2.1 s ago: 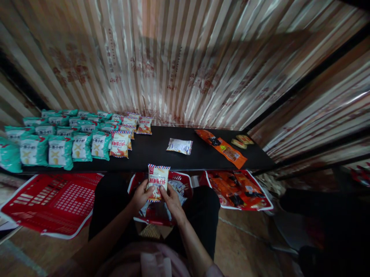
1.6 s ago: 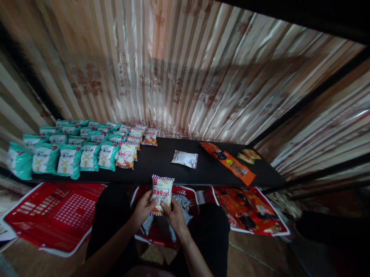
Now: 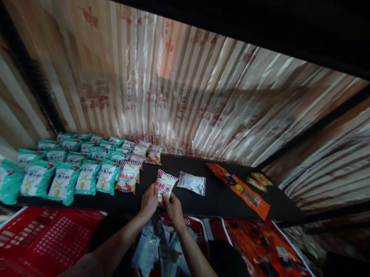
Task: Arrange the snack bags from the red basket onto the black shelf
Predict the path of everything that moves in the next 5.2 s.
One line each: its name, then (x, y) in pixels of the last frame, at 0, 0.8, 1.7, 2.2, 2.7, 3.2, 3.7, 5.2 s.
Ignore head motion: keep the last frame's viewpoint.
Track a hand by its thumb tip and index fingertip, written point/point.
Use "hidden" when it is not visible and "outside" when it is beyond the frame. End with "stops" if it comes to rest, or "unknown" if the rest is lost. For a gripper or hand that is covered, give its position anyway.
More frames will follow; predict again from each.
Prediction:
white and yellow snack bag with striped edges: (165, 186) (162, 169) (159, 162) (157, 158) (156, 155) (156, 155) (155, 155) (153, 161)
left hand: (156, 186)/(158, 187) (155, 172)/(156, 169) (154, 169)/(150, 163) (154, 172)/(153, 163) (153, 172)/(152, 163) (153, 173)/(153, 162) (153, 173)/(154, 163) (167, 208)/(174, 202)
right hand: (164, 193)/(162, 193) (161, 174)/(159, 175) (158, 166)/(157, 168) (157, 163)/(157, 165) (157, 162)/(157, 161) (158, 160)/(163, 154) (158, 161)/(161, 154) (171, 202)/(167, 194)

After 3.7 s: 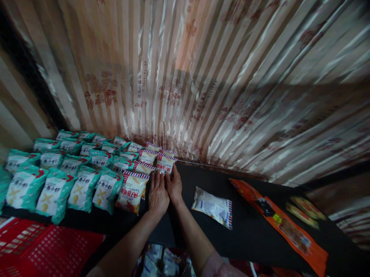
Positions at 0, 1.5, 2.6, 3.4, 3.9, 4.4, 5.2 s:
white and yellow snack bag with striped edges: (165, 165) (162, 172) stops
left hand: (162, 188)/(163, 174) (180, 251)/(190, 240) outside/(145, 266) outside/(156, 268) outside outside outside
right hand: (168, 173)/(173, 164) (184, 238)/(180, 222) outside outside outside outside outside

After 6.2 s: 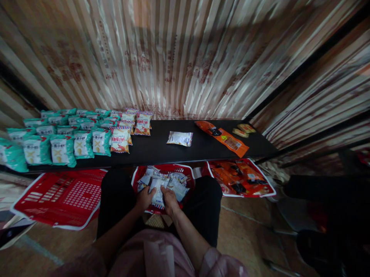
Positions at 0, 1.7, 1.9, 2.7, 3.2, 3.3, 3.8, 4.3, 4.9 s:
white and yellow snack bag with striped edges: (158, 193) (156, 185) (155, 184) (149, 194) (149, 195) (149, 194) (155, 189) (158, 186) (160, 182)
left hand: (155, 189)/(155, 189) (151, 196)/(154, 183) (149, 192)/(152, 182) unknown
right hand: (160, 184)/(159, 187) (156, 188)/(157, 184) (156, 190)/(160, 179) (153, 195)/(153, 182) (156, 193)/(154, 185) (157, 193)/(155, 187) (163, 188)/(161, 187) (167, 184)/(162, 187) (168, 182)/(163, 186)

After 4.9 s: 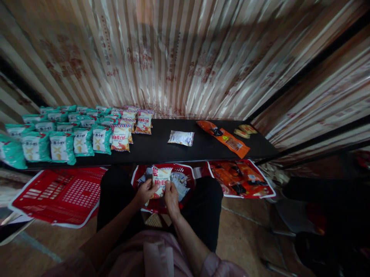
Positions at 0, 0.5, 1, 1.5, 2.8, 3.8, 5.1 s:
white and yellow snack bag with striped edges: (160, 182) (157, 181) (156, 180) (155, 176) (148, 150) (148, 134) (142, 126)
left hand: (161, 186)/(160, 181) (157, 182)/(155, 181) (155, 179)/(154, 179) (154, 181)/(154, 174) (145, 159)/(145, 152) (144, 142)/(143, 136) (143, 143)/(142, 134)
right hand: (168, 181)/(164, 185) (165, 180)/(161, 184) (160, 182)/(160, 180) (159, 179)/(159, 177) (150, 158)/(151, 158) (149, 140)/(150, 141) (145, 132)/(148, 130)

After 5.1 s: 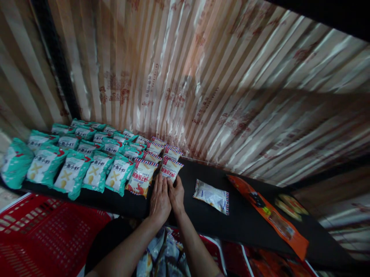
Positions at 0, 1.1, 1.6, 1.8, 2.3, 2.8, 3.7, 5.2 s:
left hand: (164, 191)/(165, 178) (163, 192)/(167, 177) (163, 192)/(167, 178) (166, 193)/(169, 179) (165, 192)/(168, 179) (164, 192)/(168, 179) (179, 225)/(188, 211) (173, 274)/outside
right hand: (169, 178)/(171, 173) (172, 176)/(179, 169) (172, 179)/(178, 172) (172, 181)/(178, 174) (171, 181)/(174, 173) (172, 178)/(176, 170) (184, 211)/(180, 199) (188, 272)/(185, 261)

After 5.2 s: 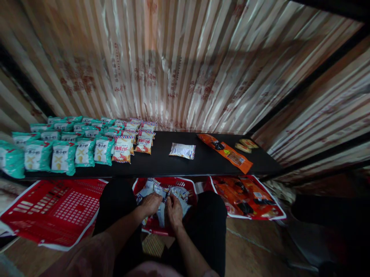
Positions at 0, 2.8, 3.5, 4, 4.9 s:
white and yellow snack bag with striped edges: (162, 208) (159, 202) (162, 202) (164, 200) (163, 199)
left hand: (160, 201)/(161, 206) (154, 193)/(154, 194) (155, 192)/(157, 190) (158, 199)/(160, 194) (158, 198)/(159, 194)
right hand: (169, 198)/(169, 195) (166, 197)/(161, 200) (166, 197)/(164, 200) (169, 196)/(166, 198) (169, 197)/(168, 198)

